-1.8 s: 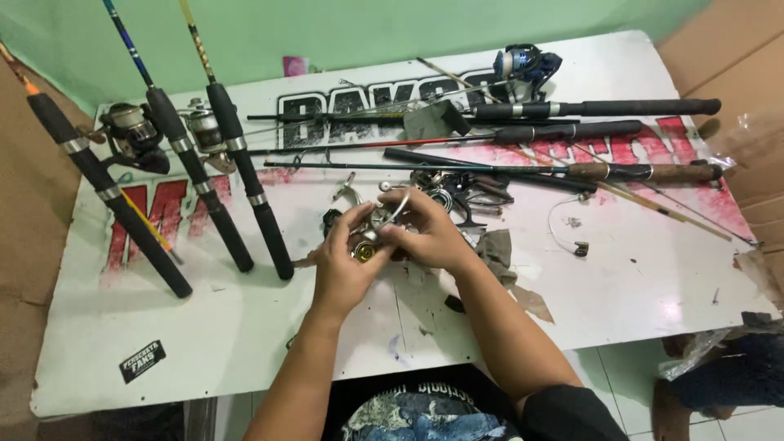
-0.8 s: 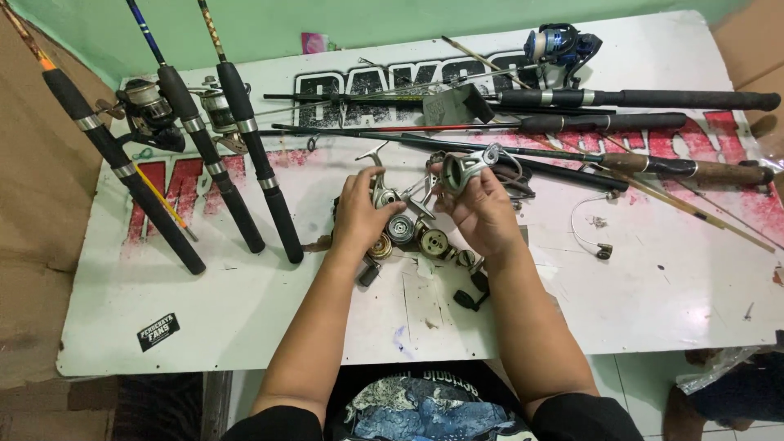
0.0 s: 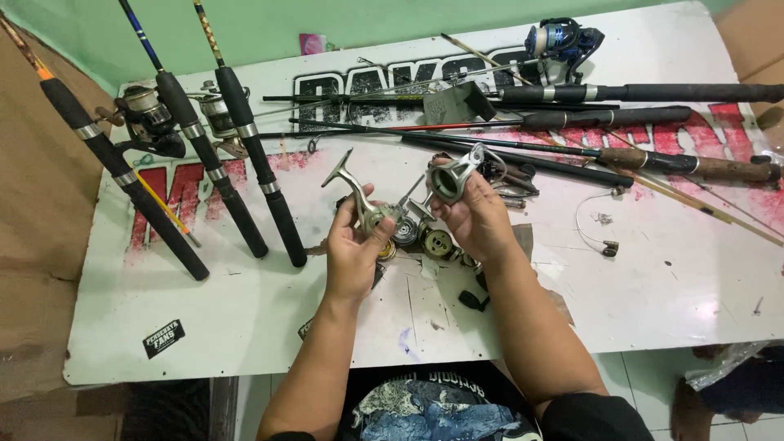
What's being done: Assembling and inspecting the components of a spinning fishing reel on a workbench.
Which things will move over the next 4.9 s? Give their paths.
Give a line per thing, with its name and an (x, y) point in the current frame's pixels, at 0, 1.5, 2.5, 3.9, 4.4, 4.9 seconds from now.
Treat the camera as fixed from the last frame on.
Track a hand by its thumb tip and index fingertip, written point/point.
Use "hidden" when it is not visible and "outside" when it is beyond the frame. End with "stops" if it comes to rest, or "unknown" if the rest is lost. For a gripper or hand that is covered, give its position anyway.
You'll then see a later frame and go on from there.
silver reel rotor with bail wire: (452, 176) (416, 195) (411, 220) (445, 209) (444, 206) (438, 212)
silver reel body with foot: (366, 211) (379, 213) (389, 225) (416, 208) (410, 204) (410, 207)
left hand: (387, 222)/(372, 189) (405, 222)/(382, 188) (377, 224)/(394, 201) (426, 227)/(429, 191) (424, 224)/(423, 193) (414, 223)/(421, 187)
right hand: (473, 178)/(444, 163) (425, 211)/(427, 182) (422, 234)/(403, 202) (438, 236)/(444, 193) (432, 233)/(441, 195) (430, 239)/(432, 200)

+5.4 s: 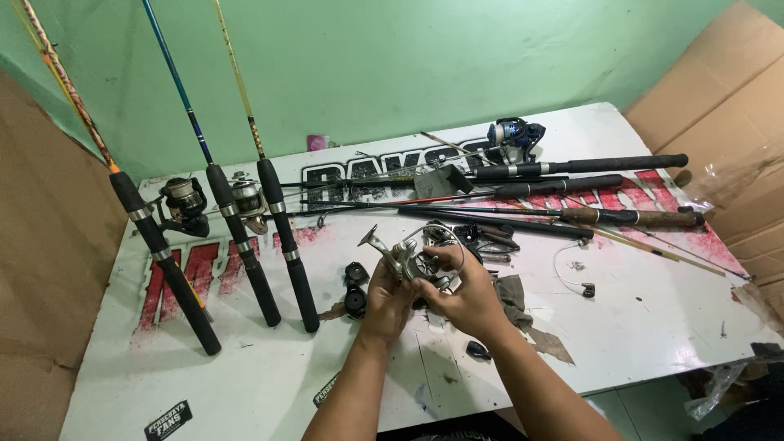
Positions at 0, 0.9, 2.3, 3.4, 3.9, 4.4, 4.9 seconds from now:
silver reel rotor with bail wire: (421, 263) (420, 278) (422, 267) (421, 276) (413, 286) (410, 284) (415, 278)
silver reel body with foot: (397, 262) (403, 276) (399, 271) (397, 278) (397, 279) (391, 278) (388, 278)
left hand: (409, 279)/(405, 252) (400, 282)/(418, 260) (409, 281)/(405, 257) (402, 291)/(406, 266) (387, 286)/(411, 264) (390, 287)/(397, 264) (399, 290)/(391, 270)
right hand: (418, 285)/(425, 250) (424, 298)/(416, 263) (423, 289)/(430, 257) (419, 297)/(423, 259) (421, 304)/(415, 267) (419, 306)/(416, 270) (415, 298)/(428, 269)

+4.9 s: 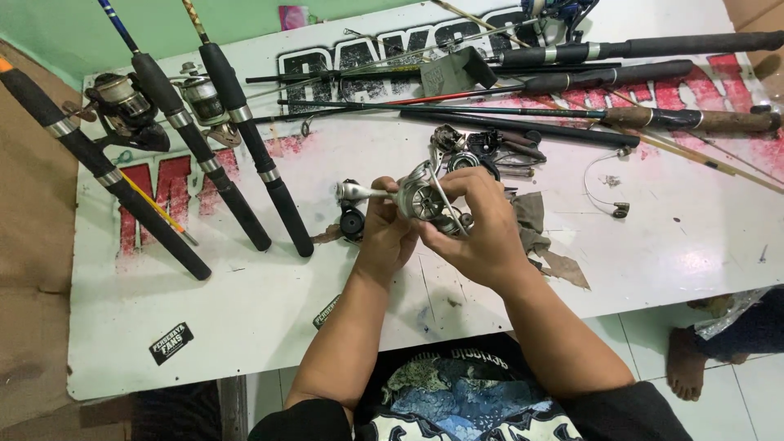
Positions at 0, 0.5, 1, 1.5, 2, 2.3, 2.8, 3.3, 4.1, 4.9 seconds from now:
silver reel rotor with bail wire: (424, 198) (416, 197) (416, 202) (411, 210) (418, 199) (417, 197) (423, 195) (430, 193) (416, 178) (404, 175)
silver reel body with foot: (392, 196) (391, 200) (396, 191) (417, 182) (393, 188) (392, 187) (393, 190) (403, 187) (385, 191) (376, 190)
left hand: (405, 211)/(396, 186) (414, 212)/(402, 176) (388, 200)/(415, 176) (386, 189)/(420, 171) (386, 201)/(399, 174) (389, 201)/(397, 175) (386, 201)/(397, 172) (393, 204)/(413, 173) (410, 205)/(398, 180) (406, 198)/(390, 180)
right hand: (424, 224)/(441, 190) (424, 222)/(428, 180) (425, 226)/(426, 181) (419, 236)/(410, 195) (413, 227)/(427, 186) (419, 225)/(430, 185) (416, 222)/(428, 182) (428, 224)/(430, 176) (469, 197)/(470, 193) (474, 213)/(463, 228)

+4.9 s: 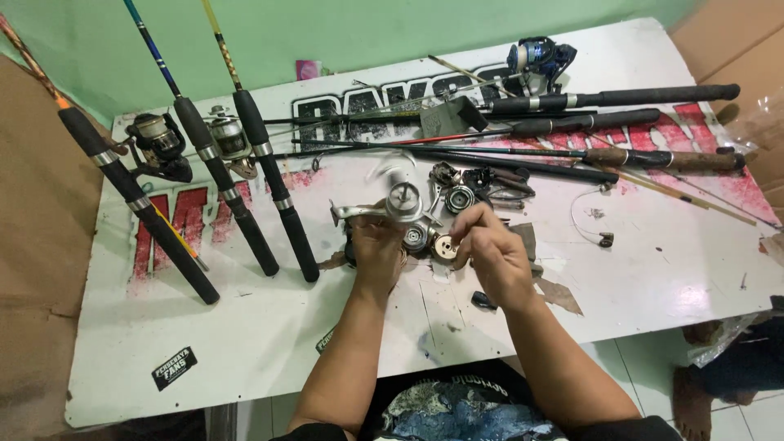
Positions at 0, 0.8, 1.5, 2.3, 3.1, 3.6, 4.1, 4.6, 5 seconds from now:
silver reel rotor with bail wire: (404, 198) (423, 204) (413, 198) (416, 198) (424, 204) (433, 203) (433, 204) (415, 200) (396, 195)
silver reel body with foot: (379, 213) (391, 214) (385, 211) (390, 217) (395, 219) (402, 220) (403, 221) (389, 215) (370, 204)
left hand: (406, 220)/(391, 203) (419, 226)/(409, 209) (411, 222)/(400, 205) (419, 224)/(406, 204) (424, 230)/(404, 209) (426, 234)/(411, 209) (428, 229)/(417, 206) (415, 225)/(404, 207) (398, 219)/(386, 195)
right hand: (470, 229)/(460, 243) (437, 222)/(452, 175) (463, 216)/(465, 224) (437, 223)/(442, 199) (426, 233)/(448, 180) (425, 236)/(439, 188) (430, 230)/(448, 194) (470, 225)/(458, 224) (480, 206)/(484, 209)

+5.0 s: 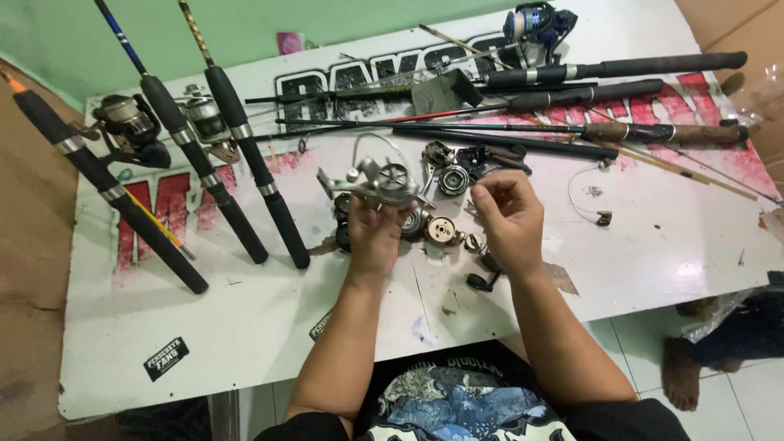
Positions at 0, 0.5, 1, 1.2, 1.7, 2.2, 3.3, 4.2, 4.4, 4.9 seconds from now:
silver reel rotor with bail wire: (391, 181) (376, 187) (382, 193) (380, 194) (376, 191) (382, 192) (387, 193) (375, 187) (376, 188) (383, 191)
silver spool with blue line: (410, 222) (410, 222) (410, 222) (410, 222) (410, 222) (410, 222) (410, 222) (407, 223) (415, 214) (477, 169)
left hand: (393, 206)/(380, 181) (359, 201)/(359, 169) (370, 206)/(375, 177) (374, 207)/(372, 175) (377, 206)/(362, 176) (387, 208)/(369, 179) (385, 207)/(376, 175) (371, 203)/(361, 174) (377, 205)/(361, 175) (382, 207)/(366, 178)
right hand: (478, 192)/(483, 195) (430, 253)/(432, 215) (441, 249)/(439, 214) (439, 251)/(436, 216) (468, 199)/(473, 184) (448, 207)/(453, 163) (472, 172)/(473, 153) (416, 240)/(404, 207) (417, 231)/(412, 200) (500, 171)/(492, 147)

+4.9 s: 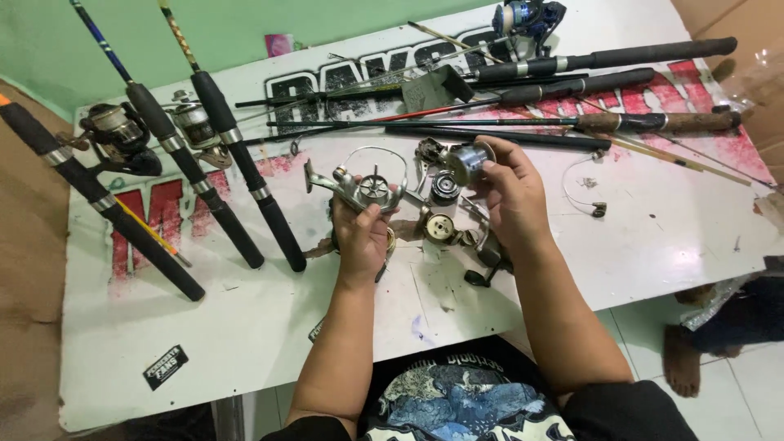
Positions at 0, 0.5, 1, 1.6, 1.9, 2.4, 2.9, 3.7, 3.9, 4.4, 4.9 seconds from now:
silver reel rotor with bail wire: (374, 190) (373, 195) (362, 234) (387, 242) (397, 231) (403, 250) (400, 250) (402, 260) (410, 267) (367, 267) (375, 253)
silver reel body with foot: (345, 190) (343, 196) (334, 230) (359, 236) (368, 224) (380, 231) (379, 225) (384, 239) (387, 246) (337, 261) (344, 252)
silver spool with blue line: (468, 163) (464, 201) (460, 195) (465, 207) stops
left hand: (373, 206)/(356, 177) (374, 217)/(355, 184) (362, 254)/(349, 220) (379, 260)/(372, 223) (392, 254)/(385, 215) (393, 266)/(399, 223) (381, 240)/(401, 226) (387, 264)/(406, 237) (404, 284)/(410, 240) (362, 289)/(352, 250) (371, 275)/(358, 234)
right hand: (491, 164)/(482, 140) (465, 218)/(464, 186) (462, 223)/(465, 195) (478, 268)/(485, 246) (470, 277)/(477, 254) (463, 267)/(473, 241) (465, 251)/(475, 228) (469, 259)/(480, 236) (475, 271)/(481, 249) (498, 270)/(501, 258) (503, 224)/(507, 210)

